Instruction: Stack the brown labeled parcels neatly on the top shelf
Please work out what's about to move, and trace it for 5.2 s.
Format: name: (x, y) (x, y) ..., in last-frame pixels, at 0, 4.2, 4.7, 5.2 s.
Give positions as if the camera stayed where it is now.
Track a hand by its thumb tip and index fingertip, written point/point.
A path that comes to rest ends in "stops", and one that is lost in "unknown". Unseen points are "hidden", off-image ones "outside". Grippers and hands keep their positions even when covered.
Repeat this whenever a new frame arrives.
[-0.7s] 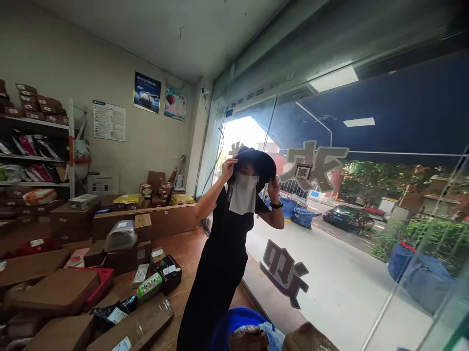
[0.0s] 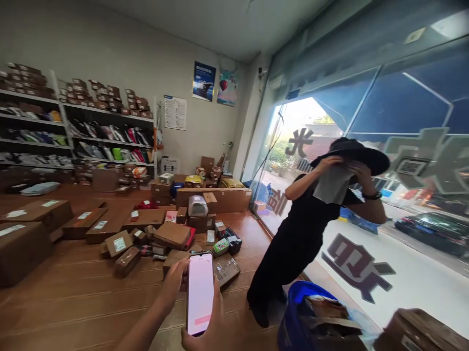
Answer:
smartphone: (200, 292) (104, 133) (103, 130) (102, 126)
left hand: (197, 258)/(196, 264) (60, 114)/(60, 111) (69, 96)/(67, 91) (73, 94)/(72, 91)
right hand: (194, 330)/(216, 278) (95, 132)/(100, 131) unknown

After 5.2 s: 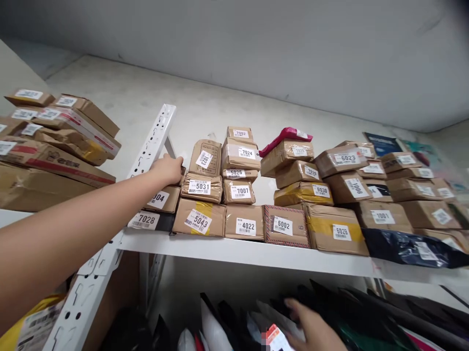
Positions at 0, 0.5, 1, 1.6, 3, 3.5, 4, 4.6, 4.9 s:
smartphone: outside (283, 344) stops
brown parcel labeled 3012: (174, 173) (176, 170) (175, 166) (162, 156) (169, 174) (162, 168) stops
fan-printed brown parcel labeled 1023: (205, 159) (205, 159) (205, 159) (204, 156) (273, 99) (312, 135) (295, 183) (298, 174) (305, 178)
left hand: (181, 173)/(179, 164) (186, 175)/(179, 164) (187, 170)/(179, 156) (174, 147)/(165, 133) (180, 185)/(194, 161) (184, 192)/(198, 172) (203, 199)/(215, 184) (229, 205)/(238, 191) (254, 193)/(256, 171)

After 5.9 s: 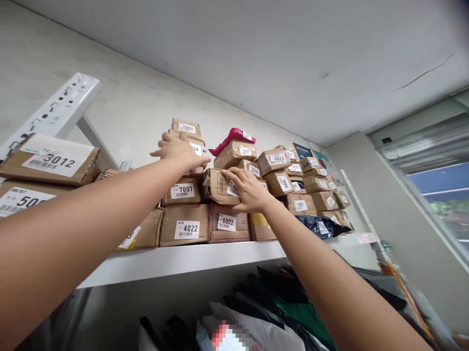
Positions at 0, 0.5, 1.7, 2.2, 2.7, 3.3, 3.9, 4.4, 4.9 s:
fan-printed brown parcel labeled 1023: (224, 186) (222, 186) (212, 182) (216, 188) stops
pair of brown parcels labeled 7024 and 7002: (188, 143) (187, 141) (112, 116) hidden hidden outside outside stops
crumpled brown parcel labeled 5031: (110, 175) (110, 175) (110, 175) (113, 187) (113, 187) (114, 184) (115, 178) (115, 162) (163, 138)
left hand: (213, 157)/(181, 133) (209, 151)/(179, 123) (132, 132)/(102, 99) unknown
right hand: (231, 207)/(223, 171) (220, 207)/(222, 170) (189, 185)/(200, 157) (137, 211)/(143, 181) (137, 209)/(139, 184) (133, 201)/(141, 178) (134, 193)/(146, 171) (156, 179)/(171, 155) (176, 160)/(201, 142)

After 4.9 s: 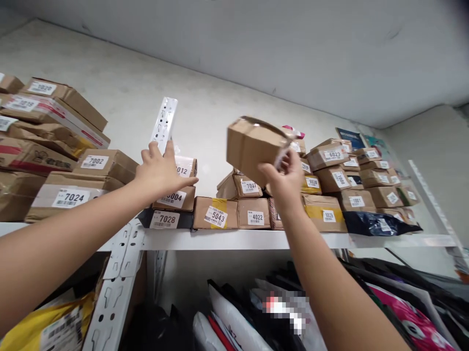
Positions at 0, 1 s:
crumpled brown parcel labeled 5031: (258, 150) (188, 146)
left hand: (199, 177)/(170, 141) (202, 226)/(215, 189)
right hand: (258, 164)/(274, 147) (219, 231)/(219, 195)

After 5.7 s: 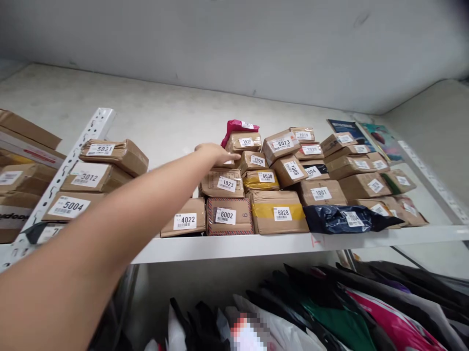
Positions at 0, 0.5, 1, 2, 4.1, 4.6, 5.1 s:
yellow-taped brown parcel labeled 5043: hidden hidden (150, 274) (46, 224) (133, 223) stops
pair of small brown parcels labeled 7007 and 5026: hidden (169, 184) (180, 185) hidden (180, 175) (171, 183) (196, 181)
left hand: (239, 154)/(219, 153) (136, 160)/(146, 171) (172, 157)/(181, 182) unknown

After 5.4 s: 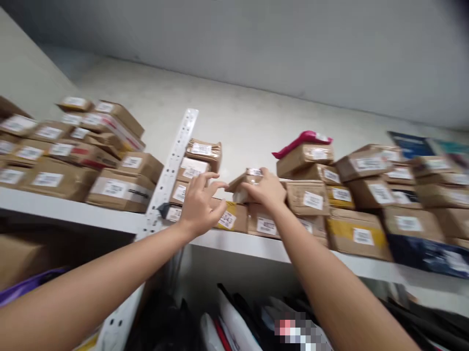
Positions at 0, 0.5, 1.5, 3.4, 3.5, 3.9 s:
pair of brown parcels labeled 7024 and 7002: (126, 183) (124, 182) (124, 180) (229, 143) (230, 146) (236, 158)
crumpled brown parcel labeled 5031: (204, 152) (204, 152) (204, 152) hidden (278, 140) (274, 148)
left hand: (215, 192)/(218, 182) (151, 171)/(126, 150) (141, 175)/(106, 154) (251, 138)/(211, 108) (249, 140)/(209, 110) (248, 162)/(216, 129)

